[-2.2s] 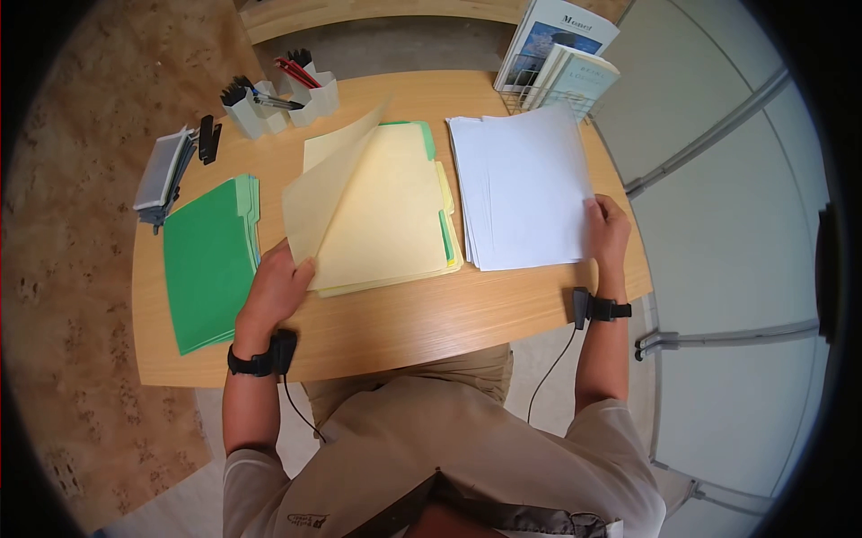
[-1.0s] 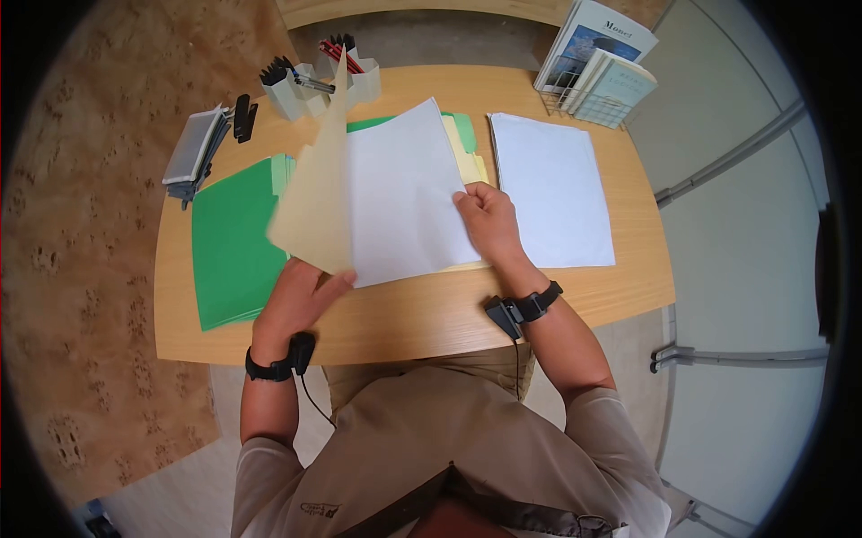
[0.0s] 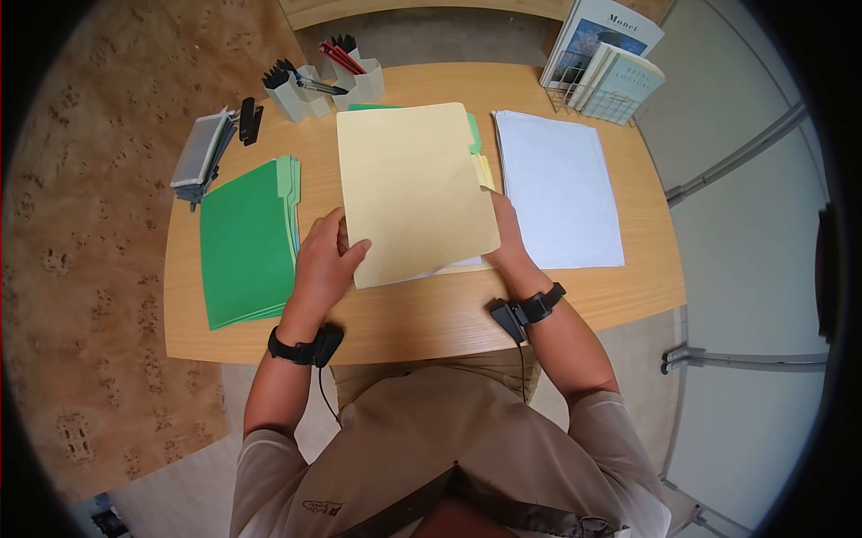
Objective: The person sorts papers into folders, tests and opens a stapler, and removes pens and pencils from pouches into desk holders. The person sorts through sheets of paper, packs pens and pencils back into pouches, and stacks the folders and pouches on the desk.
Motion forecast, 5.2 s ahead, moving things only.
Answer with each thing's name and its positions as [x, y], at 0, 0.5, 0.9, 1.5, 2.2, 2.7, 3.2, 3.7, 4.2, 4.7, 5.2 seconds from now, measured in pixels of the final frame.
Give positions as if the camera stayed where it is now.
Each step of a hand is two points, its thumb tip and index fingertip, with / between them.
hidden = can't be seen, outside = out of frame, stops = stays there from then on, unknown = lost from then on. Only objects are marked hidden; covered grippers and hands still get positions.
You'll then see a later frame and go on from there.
manila folder: [415, 194] [378, 177] [246, 242] stops
green folder: [473, 132] [473, 132] [473, 132] [473, 132] [473, 132] [473, 132] [473, 132] [473, 132] [378, 197] [408, 196] [420, 194]
left hand: [363, 242]/[346, 212] [309, 236]/[305, 234] [202, 287]/[192, 272] [387, 272]/[380, 218] [388, 270]/[387, 245] [388, 271]/[385, 230] [386, 271]/[383, 232] [386, 271]/[381, 234] [395, 268]/[385, 223] [358, 231]/[354, 241] [360, 231]/[349, 244]
right hand: [456, 210]/[457, 200] [460, 198]/[458, 205] [452, 209]/[456, 200] [465, 202]/[480, 183] [475, 192]/[478, 182] [485, 180]/[478, 185] [467, 196]/[477, 183] [464, 196]/[475, 181] [455, 194]/[458, 212] [595, 185]/[622, 177] [597, 198]/[614, 192]

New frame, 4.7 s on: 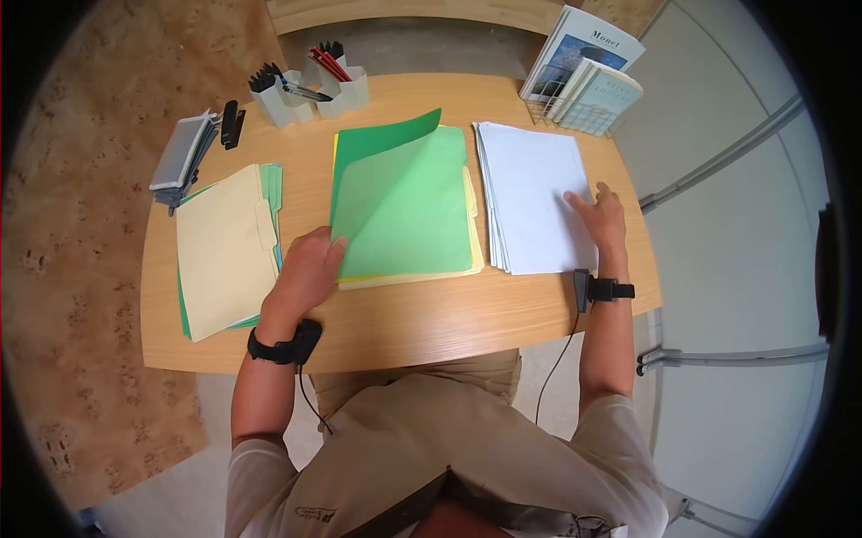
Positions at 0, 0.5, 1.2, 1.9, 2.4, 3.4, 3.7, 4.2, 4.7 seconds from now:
green folder: [401, 203] [404, 203] [403, 202] [347, 200] [339, 205] [408, 207] [410, 209] [380, 187] [225, 248]
white paper sheet: [539, 196] [539, 198] [548, 197] [421, 201] [401, 204] [430, 284] [426, 285] hidden hidden
left hand: [341, 239]/[336, 248] [343, 238]/[331, 251] [335, 238]/[326, 251] [307, 246]/[310, 264] [323, 258]/[316, 267] [339, 254]/[323, 225] [338, 249]/[326, 232] [322, 245]/[327, 229] [192, 303]/[176, 285]
right hand: [572, 195]/[598, 187] [574, 207]/[590, 201] [584, 203]/[584, 207] [462, 194]/[479, 214] [439, 198]/[456, 218] [435, 212]/[437, 208] [435, 211]/[435, 201] [444, 195]/[436, 196] [430, 210]/[428, 214]

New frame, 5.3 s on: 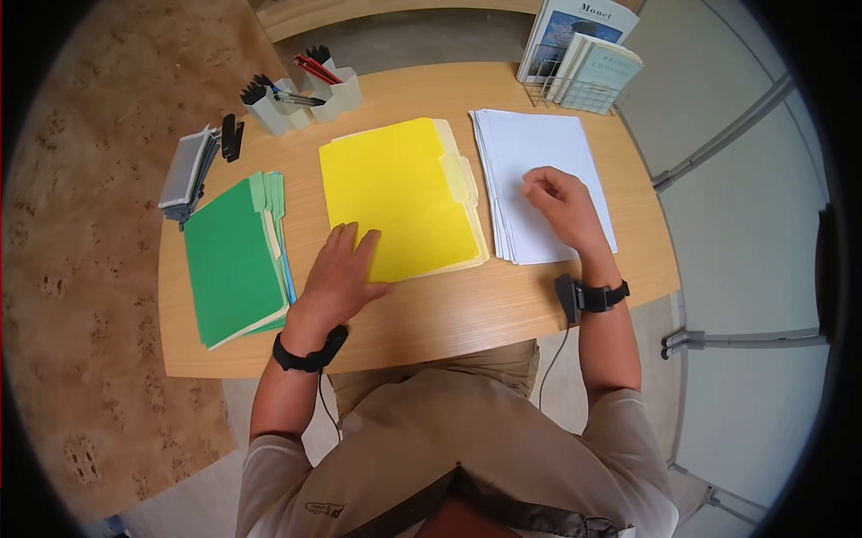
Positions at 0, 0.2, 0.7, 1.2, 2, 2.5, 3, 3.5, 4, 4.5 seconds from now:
yellow folder: [399, 199] [399, 199] [390, 195] [397, 203] [332, 210] [325, 213] [402, 193] [404, 194] [406, 193] [368, 169]
white paper sheet: [543, 184] [543, 184] [540, 187] [566, 183] [413, 192] [399, 199] [440, 257] [442, 256] [447, 255] hidden
left hand: [384, 288]/[372, 234] [380, 287]/[367, 243] [365, 264]/[354, 265] [365, 273]/[353, 273] [320, 279]/[322, 273] [327, 277]/[327, 263] [351, 269]/[339, 245] [339, 242]/[330, 221] [342, 244]/[331, 223] [312, 232]/[309, 224]
right hand: [528, 188]/[529, 187] [566, 194]/[570, 186] [583, 199]/[598, 187] [613, 190]/[612, 194] [466, 177]/[467, 185] [449, 186]/[451, 193] [445, 193]/[449, 191] [442, 199]/[448, 193] [443, 200]/[448, 193] [446, 184]/[445, 189]

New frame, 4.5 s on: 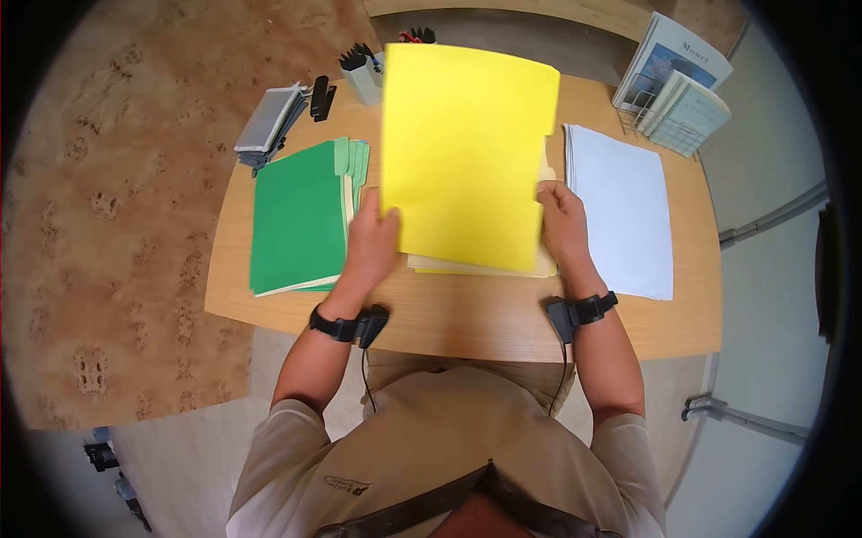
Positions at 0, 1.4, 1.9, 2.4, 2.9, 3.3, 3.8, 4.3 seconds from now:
yellow folder: [466, 157] [306, 214] stops
manila folder: [465, 268] [465, 268] [485, 183] [486, 203] [460, 202] [424, 199] [408, 198] [473, 198]
white paper sheet: [621, 211] [621, 211] [621, 213] [637, 218] [659, 201] [541, 184] [487, 200] [527, 213]
left hand: [393, 206]/[391, 197] [450, 260]/[455, 227] [445, 249]/[440, 250] [422, 257]/[418, 251] [398, 266]/[396, 259] [392, 268]/[390, 262] [392, 269]/[395, 256] [416, 253]/[411, 231]
right hand: [533, 191]/[530, 195] [659, 208]/[664, 202] [662, 239]/[670, 234] [686, 237]/[684, 242] [708, 232]/[701, 229] [602, 193]/[599, 195] [538, 196]/[538, 200] [532, 208]/[535, 207]

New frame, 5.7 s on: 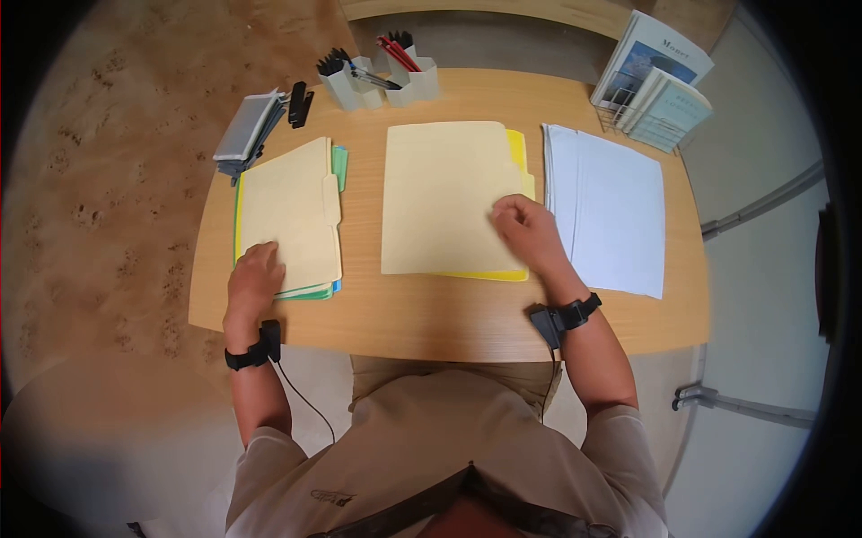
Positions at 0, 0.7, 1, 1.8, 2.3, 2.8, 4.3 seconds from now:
white paper sheet: [620, 213] [620, 213] [624, 219] [651, 201] [610, 197] [624, 202] [476, 269]
left hand: [280, 270]/[270, 247] [415, 278]/[421, 231] [418, 272]/[421, 243] [409, 265]/[396, 265] [467, 278]/[471, 229] [444, 246]/[446, 243] [389, 244]/[380, 222]
right hand: [499, 215]/[498, 217] [635, 220]/[648, 208] [646, 236]/[671, 222] [683, 229]/[677, 228] [655, 214]/[649, 213] [659, 220]/[652, 220] [490, 209]/[492, 207]

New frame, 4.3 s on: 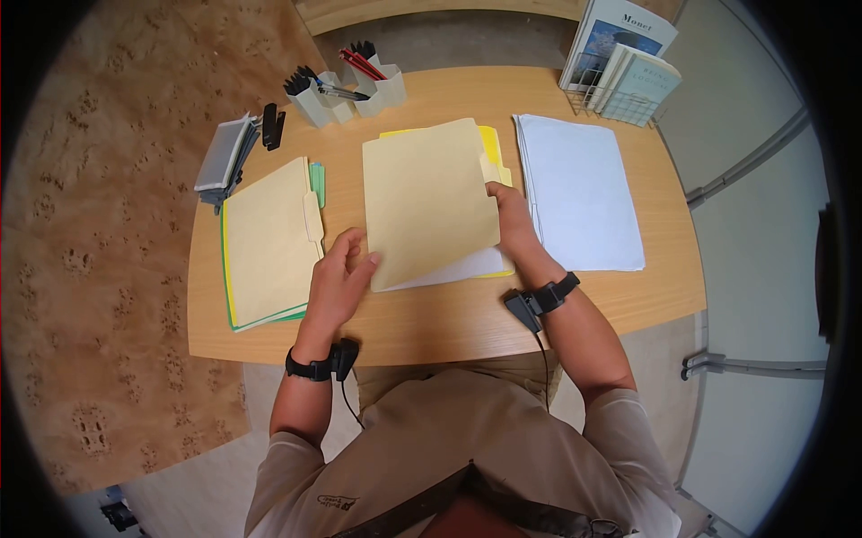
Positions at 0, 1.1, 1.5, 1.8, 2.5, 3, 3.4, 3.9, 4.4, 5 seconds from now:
manila folder: [430, 203] [411, 191] [273, 240] [274, 236] [277, 245] stops
yellow folder: [490, 147] [490, 147] [490, 147] [490, 147] [445, 196] [440, 203] [442, 207] [422, 210] [367, 215] [432, 208]
white paper sheet: [582, 192] [582, 192] [582, 192] [582, 192] [582, 192] [580, 195] [592, 198] [593, 175] [449, 198] [463, 278]
left hand: [374, 254]/[363, 233] [356, 241]/[359, 225] [226, 283]/[210, 266] [270, 292]/[258, 274] [439, 269]/[439, 241] [431, 249]/[409, 249] [412, 248]/[387, 253] [359, 237]/[358, 228] [328, 249]/[332, 236] [373, 253]/[367, 243]
right hand: [470, 207]/[472, 204] [473, 191]/[471, 194] [465, 199]/[466, 198] [464, 204]/[466, 202] [602, 190]/[622, 180] [618, 207]/[636, 195] [635, 204]/[640, 206] [646, 192]/[642, 192] [504, 190]/[505, 194] [481, 207]/[482, 207]

